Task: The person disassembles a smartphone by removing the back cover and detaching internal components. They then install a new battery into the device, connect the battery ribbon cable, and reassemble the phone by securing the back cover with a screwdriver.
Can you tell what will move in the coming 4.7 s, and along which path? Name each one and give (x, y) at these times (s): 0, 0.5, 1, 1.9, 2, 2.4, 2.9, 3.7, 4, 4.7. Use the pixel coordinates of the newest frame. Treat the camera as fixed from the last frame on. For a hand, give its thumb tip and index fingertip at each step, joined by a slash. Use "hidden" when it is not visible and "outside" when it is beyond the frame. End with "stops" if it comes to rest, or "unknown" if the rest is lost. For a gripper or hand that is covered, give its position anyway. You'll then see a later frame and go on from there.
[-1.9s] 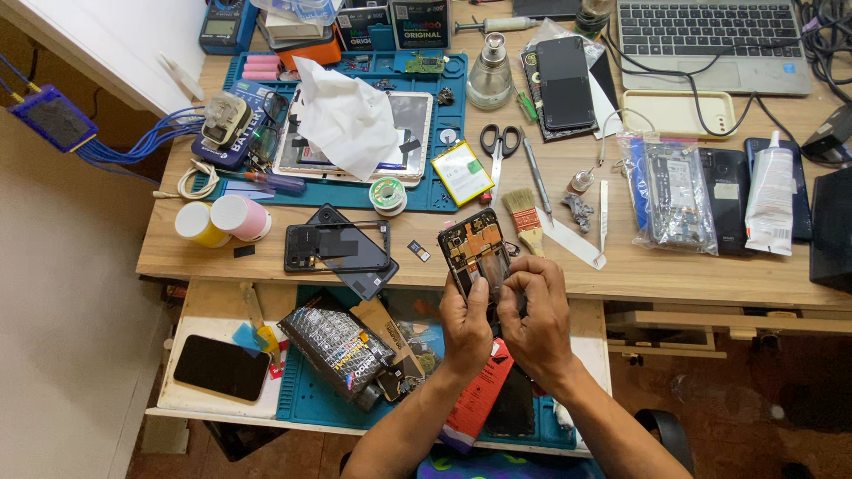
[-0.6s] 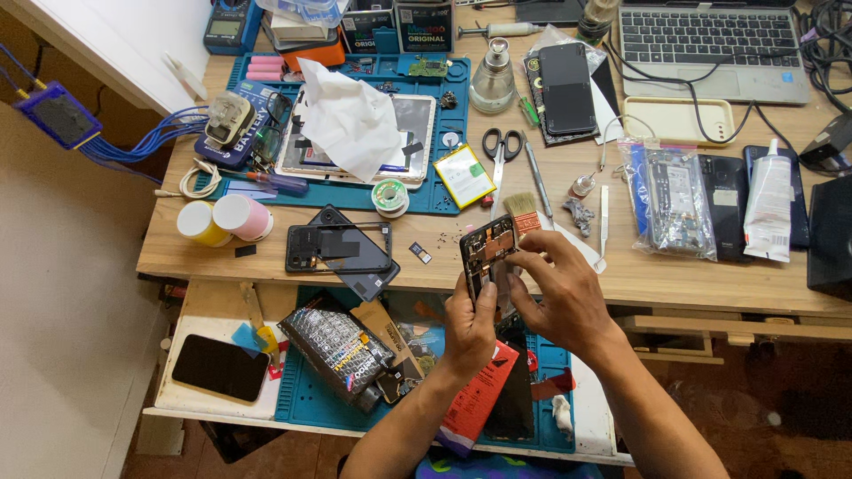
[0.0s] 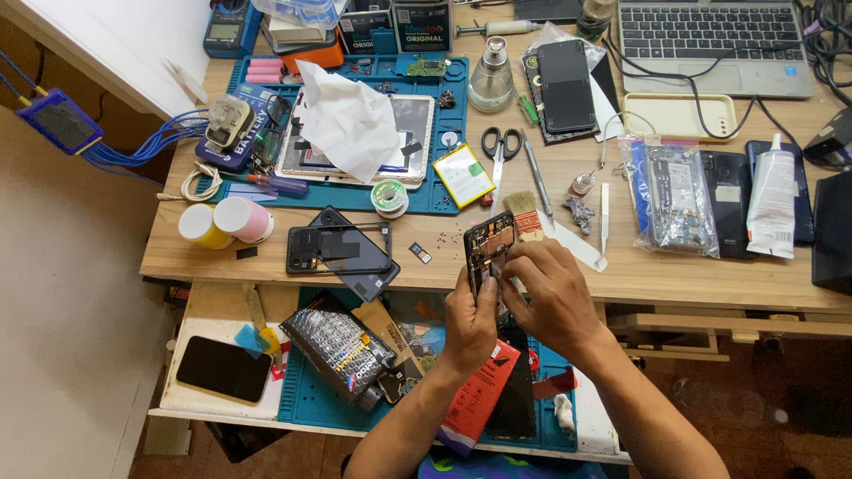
opened smartphone body: (491, 259) (495, 243) (507, 216) (505, 215) (504, 215) (503, 219) (504, 222) (509, 223) (508, 224) (497, 226)
left hand: (488, 285)/(500, 282) (489, 267)/(501, 252) (501, 234)/(508, 216) (498, 221)/(511, 213) (498, 221)/(510, 213) (498, 222)/(513, 204) (497, 224)/(506, 203) (512, 255)/(510, 205) (494, 223)/(500, 197) (455, 216)/(487, 195)
right hand: (504, 283)/(506, 283) (505, 267)/(501, 239) (523, 238)/(532, 191) (522, 247)/(514, 189) (523, 248)/(515, 188) (523, 247)/(525, 184) (531, 260)/(545, 204) (532, 261)/(532, 224) (526, 265)/(538, 212) (489, 300)/(505, 243)

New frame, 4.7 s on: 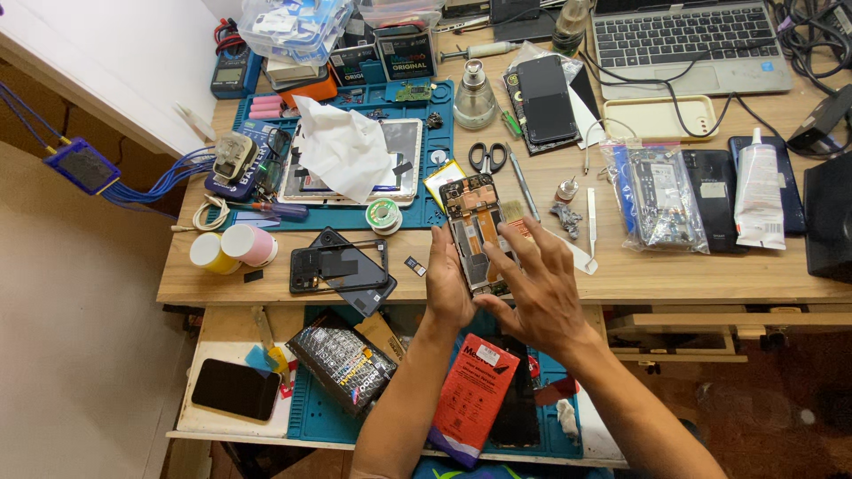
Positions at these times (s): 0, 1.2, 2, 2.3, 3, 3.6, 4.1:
opened smartphone body: (478, 234) (483, 258) (405, 275) (400, 272) (444, 265) stops
yellow-edged phone battery: (439, 182) (439, 182) (436, 191) (434, 188) (486, 266) (515, 327) (483, 317)
left hand: (437, 227)/(467, 206) (427, 232)/(483, 224) (347, 278)/(393, 247) (342, 274)/(389, 243) (439, 275)/(430, 245) (432, 270)/(426, 238) (450, 280)/(435, 240)
right hand: (473, 305)/(485, 250) (467, 350)/(460, 286) (446, 202)/(462, 172) (442, 192)/(456, 163) (507, 241)/(495, 234) (504, 275)/(479, 289) (491, 304)/(484, 308)

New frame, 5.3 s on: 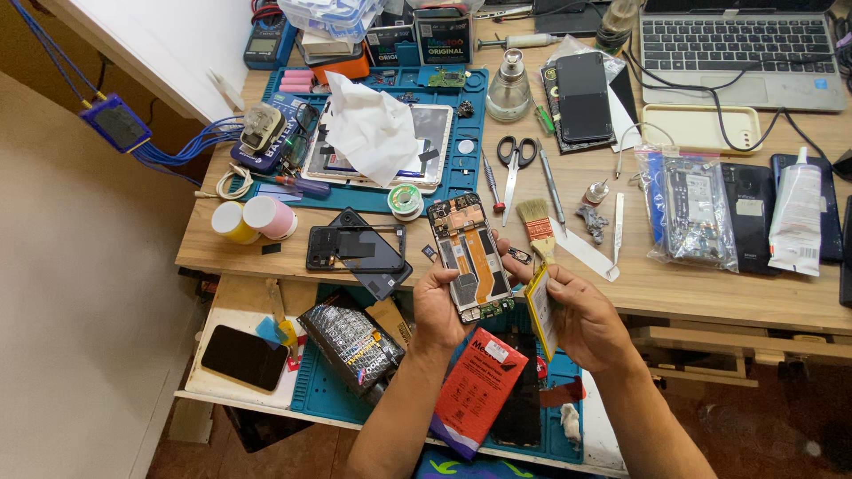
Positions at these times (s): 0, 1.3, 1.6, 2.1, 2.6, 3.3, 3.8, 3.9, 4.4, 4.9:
yellow-edged phone battery: (541, 311) (534, 271) (506, 274) (491, 278) (488, 273) (488, 269) (481, 271) stops
left hand: (462, 288)/(468, 236) (462, 291)/(465, 250) (477, 283)/(474, 237) (477, 285)/(465, 243) (472, 283)/(466, 247) (472, 282)/(470, 247) (476, 284)/(472, 249) (475, 285)/(468, 248) (473, 284)/(468, 244) (480, 281)/(470, 244)
right hand: (546, 285)/(534, 283) (549, 269)/(544, 244) (523, 271)/(520, 235) (508, 275)/(508, 245) (498, 278)/(510, 246) (499, 271)/(510, 260) (499, 269)/(499, 264) (499, 269)/(499, 264) (499, 271)/(497, 267) (496, 280)/(499, 271)

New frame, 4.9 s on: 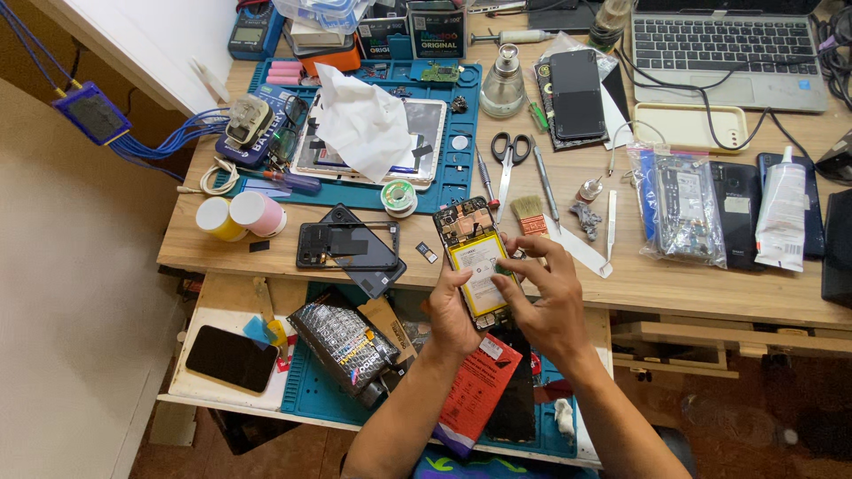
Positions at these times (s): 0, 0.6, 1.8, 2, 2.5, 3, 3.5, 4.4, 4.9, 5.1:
opened smartphone body: (474, 262) (502, 281) (465, 284) (472, 279) (504, 275) (504, 267) (498, 264) (502, 266) (501, 272) (501, 275)
yellow-edged phone battery: (481, 274) (504, 295) (468, 295) (473, 291) (503, 292) (504, 281) (499, 280) (504, 280) (502, 288) (502, 289)
left hand: (477, 278)/(466, 241) (513, 290)/(504, 255) (474, 295)/(465, 262) (483, 286)/(476, 256) (512, 287)/(512, 258) (513, 274)/(514, 242) (508, 272)/(505, 241) (512, 274)/(514, 245) (511, 281)/(513, 249) (510, 284)/(511, 251)
right hand: (495, 277)/(498, 268) (527, 260)/(526, 238) (523, 163)/(516, 149) (514, 232)/(506, 225) (523, 256)/(520, 228) (520, 246)/(521, 211) (518, 243)/(517, 204) (524, 247)/(525, 244) (520, 251)/(536, 227) (520, 249)/(537, 225)

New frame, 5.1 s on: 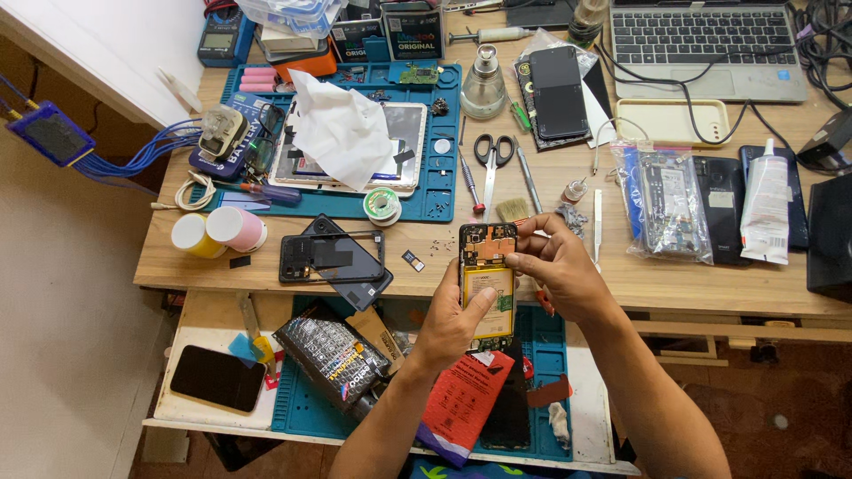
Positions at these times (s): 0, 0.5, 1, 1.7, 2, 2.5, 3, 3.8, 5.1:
opened smartphone body: (487, 286) (486, 289) (486, 292) (485, 295) (488, 295) (487, 297) (484, 297) (489, 297) (476, 272)
left hand: (496, 296)/(495, 262) (494, 299)/(495, 265) (495, 301)/(497, 268) (495, 303)/(497, 270) (494, 305)/(496, 275) (493, 303)/(495, 273) (493, 302)/(490, 276) (495, 306)/(494, 272) (460, 251)/(466, 223)
right hand: (505, 259)/(521, 233) (504, 263)/(519, 234) (501, 267)/(516, 233) (509, 267)/(508, 220) (503, 273)/(495, 218) (501, 272)/(486, 230) (506, 270)/(493, 228) (502, 276)/(497, 232) (494, 343)/(486, 296)

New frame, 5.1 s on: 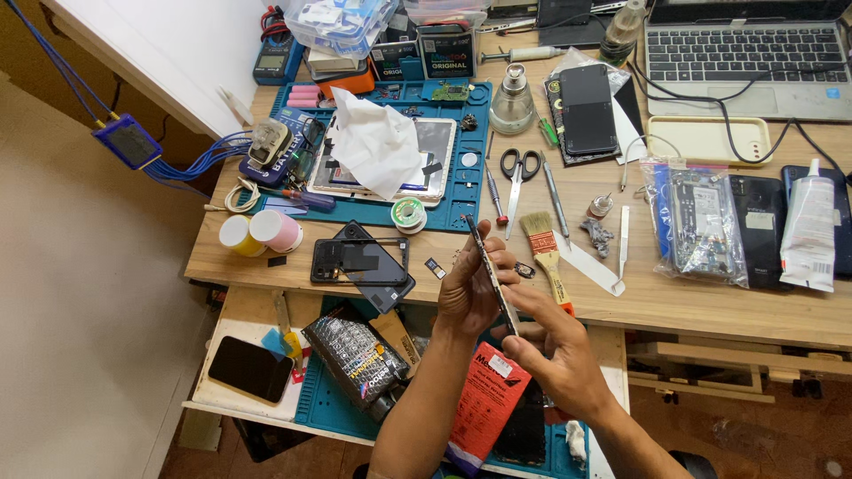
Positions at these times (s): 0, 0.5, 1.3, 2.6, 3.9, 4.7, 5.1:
opened smartphone body: (493, 277) (464, 280) (457, 274) (486, 286) (480, 289) stops
silver precision screwdriver with red cap: (494, 193) (494, 193) (530, 210) (556, 272) stops
left hand: (479, 256)/(486, 230) (453, 254)/(457, 229) (445, 248)/(449, 226) (477, 255)/(483, 233) stops
right hand: (506, 345)/(501, 300) (508, 316)/(484, 280) (533, 216)/(519, 190) (507, 278)/(510, 269) (496, 281)/(501, 273) stops

